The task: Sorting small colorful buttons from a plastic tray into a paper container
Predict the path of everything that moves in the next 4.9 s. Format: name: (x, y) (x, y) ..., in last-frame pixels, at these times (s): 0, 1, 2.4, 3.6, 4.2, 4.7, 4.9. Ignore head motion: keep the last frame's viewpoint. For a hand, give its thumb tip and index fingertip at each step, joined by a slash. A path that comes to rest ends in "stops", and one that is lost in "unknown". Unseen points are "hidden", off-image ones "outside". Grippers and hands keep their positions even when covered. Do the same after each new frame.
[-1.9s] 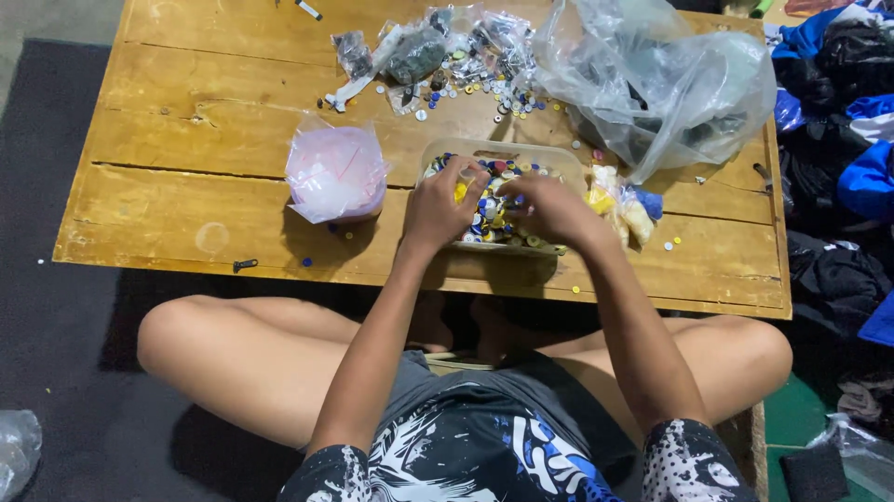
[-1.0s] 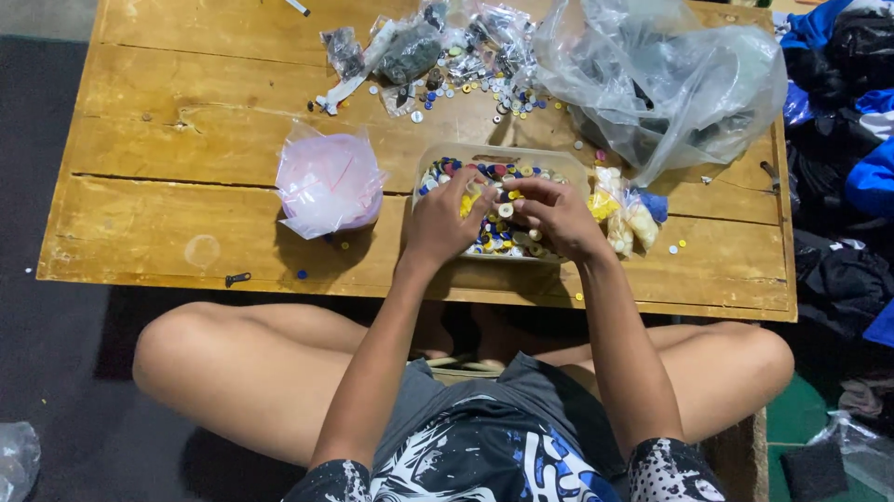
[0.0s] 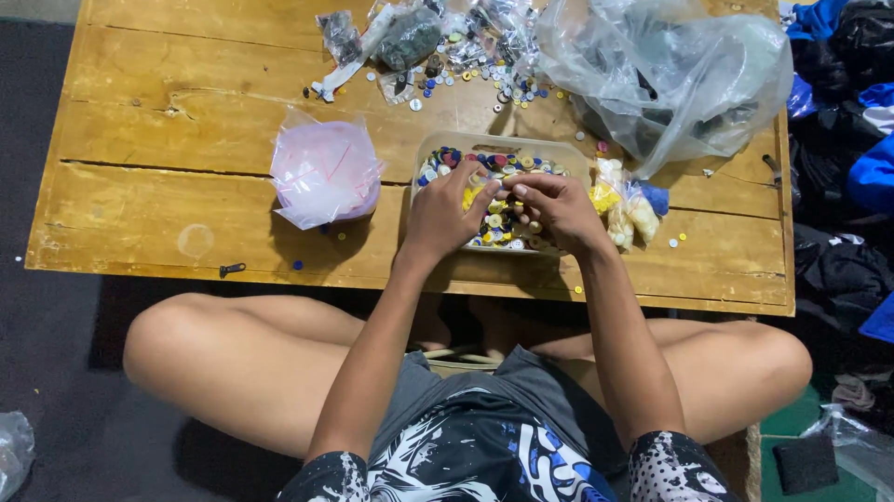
left hand: (495, 188)/(485, 177) (498, 207)/(487, 185) (487, 174)/(478, 170) stops
right hand: (516, 192)/(508, 183) (515, 185)/(489, 155) (513, 186)/(532, 170) (541, 172)/(524, 162) (533, 194)/(526, 183) (529, 205)/(519, 196) (534, 200)/(524, 192)

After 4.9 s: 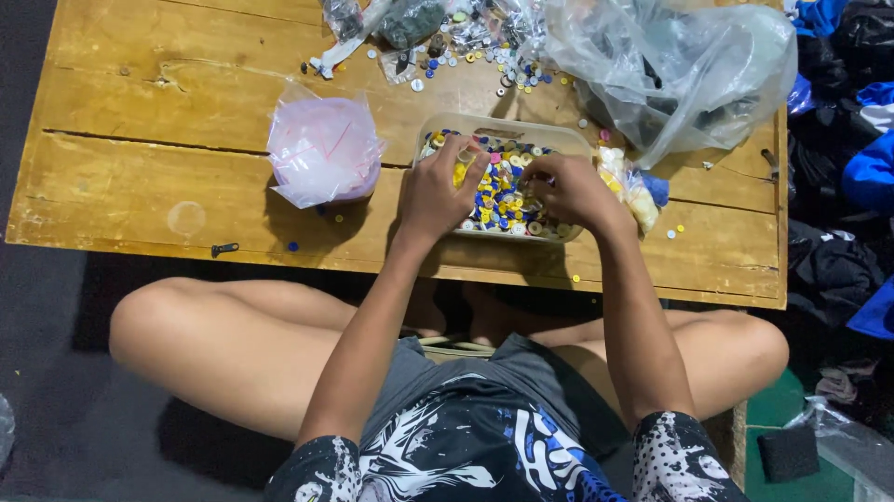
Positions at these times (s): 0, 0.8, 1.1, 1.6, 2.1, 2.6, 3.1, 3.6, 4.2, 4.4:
left hand: (486, 156)/(477, 153) (488, 157)/(478, 151) (486, 155)/(477, 150) (486, 156)/(476, 149) (487, 156)/(477, 151) (489, 159)/(476, 152) (488, 158)/(476, 152) (488, 158)/(478, 151) (498, 178)/(484, 164) (481, 192)/(478, 168)
right hand: (534, 187)/(524, 179) (526, 191)/(516, 184) (505, 209)/(486, 203) (492, 227)/(475, 203) (506, 195)/(489, 186) (512, 189)/(495, 167) (506, 186)/(505, 174) (508, 188)/(503, 174) (508, 149)/(499, 127) (486, 151)/(472, 135)

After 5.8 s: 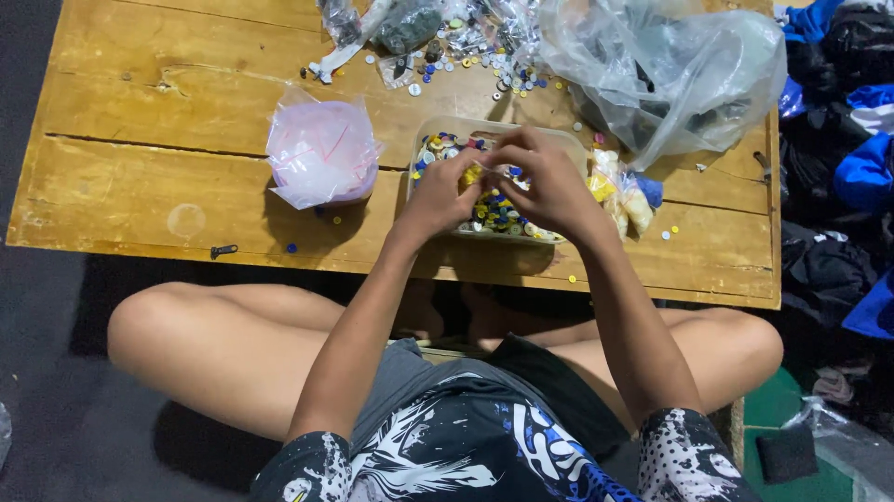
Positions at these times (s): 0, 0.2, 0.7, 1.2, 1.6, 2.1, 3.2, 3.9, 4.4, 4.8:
small clear plastic bag of yellow buttons: (474, 174) (473, 176) (466, 164) (461, 162) (461, 164) (460, 161) (462, 164) (483, 180) (483, 182) (478, 175)
left hand: (482, 184)/(494, 164) (471, 189)/(481, 174) (478, 174)/(482, 155) (485, 158)/(472, 152) (487, 157)/(475, 150) (484, 156)/(473, 147) (486, 158)/(472, 152) (492, 200)/(491, 173) (495, 198)/(492, 171) (497, 189)/(489, 167)
right hand: (493, 177)/(485, 164) (490, 172)/(477, 161) (498, 156)/(488, 143) (488, 214)/(475, 187) (508, 183)/(492, 169) (520, 178)/(510, 160) (509, 196)/(501, 173) (505, 166)/(503, 146) (497, 164)/(498, 150) (534, 143)/(522, 139)

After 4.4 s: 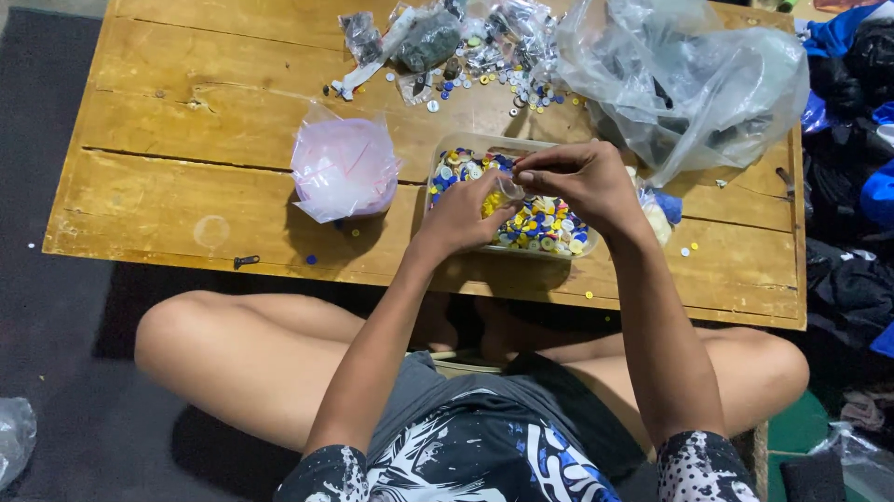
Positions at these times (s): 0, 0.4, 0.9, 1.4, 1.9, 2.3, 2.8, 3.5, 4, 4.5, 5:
right hand: (514, 181)/(515, 167) (551, 160)/(538, 155) (531, 185)/(528, 168) (515, 177)/(507, 164) (547, 153)/(529, 155) (547, 173)/(535, 159) (529, 166)/(507, 155) (524, 175)/(507, 153) (528, 185)/(525, 168) (537, 191)/(539, 169) (538, 191)/(535, 169)

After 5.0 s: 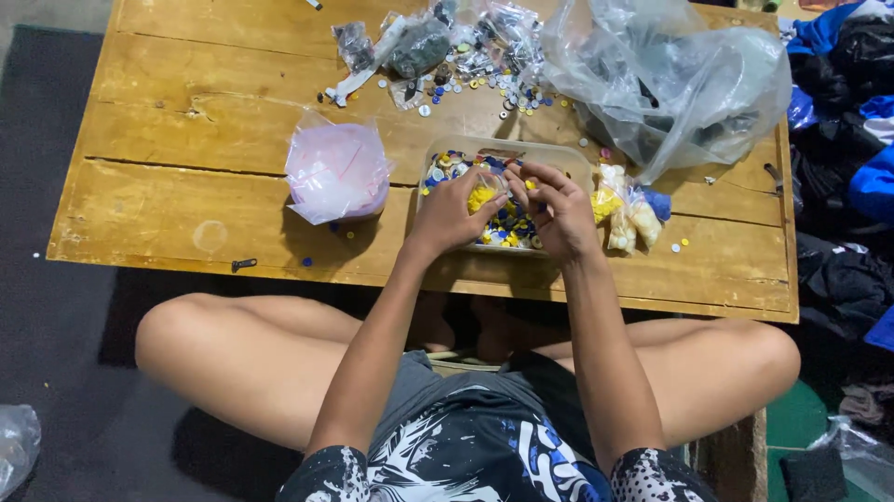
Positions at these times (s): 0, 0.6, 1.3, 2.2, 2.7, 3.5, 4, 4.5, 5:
right hand: (527, 188)/(523, 166) (526, 167)/(521, 151) (502, 164)/(499, 144) (534, 190)/(520, 161) (543, 181)/(532, 148) (524, 162)/(520, 136) (522, 149)/(514, 130) (537, 179)/(534, 150) (534, 169)/(530, 148)

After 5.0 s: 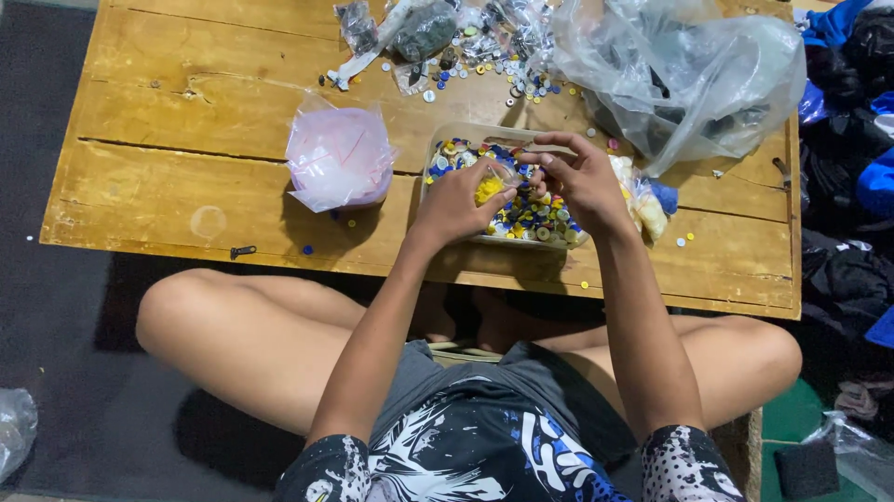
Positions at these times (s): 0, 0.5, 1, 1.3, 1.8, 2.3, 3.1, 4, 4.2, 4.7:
left hand: (508, 199)/(503, 178) (508, 200)/(505, 178) (511, 200)/(505, 179) (509, 199)/(494, 180) (512, 195)/(506, 176) (513, 197)/(506, 176) (511, 187)/(505, 170) (515, 185)/(507, 170) (518, 186)/(511, 172) (509, 170)/(503, 163)
right hand: (541, 160)/(538, 138) (551, 144)/(554, 128) (539, 139)/(537, 122) (504, 158)/(501, 130) (550, 178)/(547, 133) (545, 166)/(542, 141) (573, 128)/(572, 124) (725, 471)/outside (696, 452)/(752, 479) (570, 207)/(567, 196)

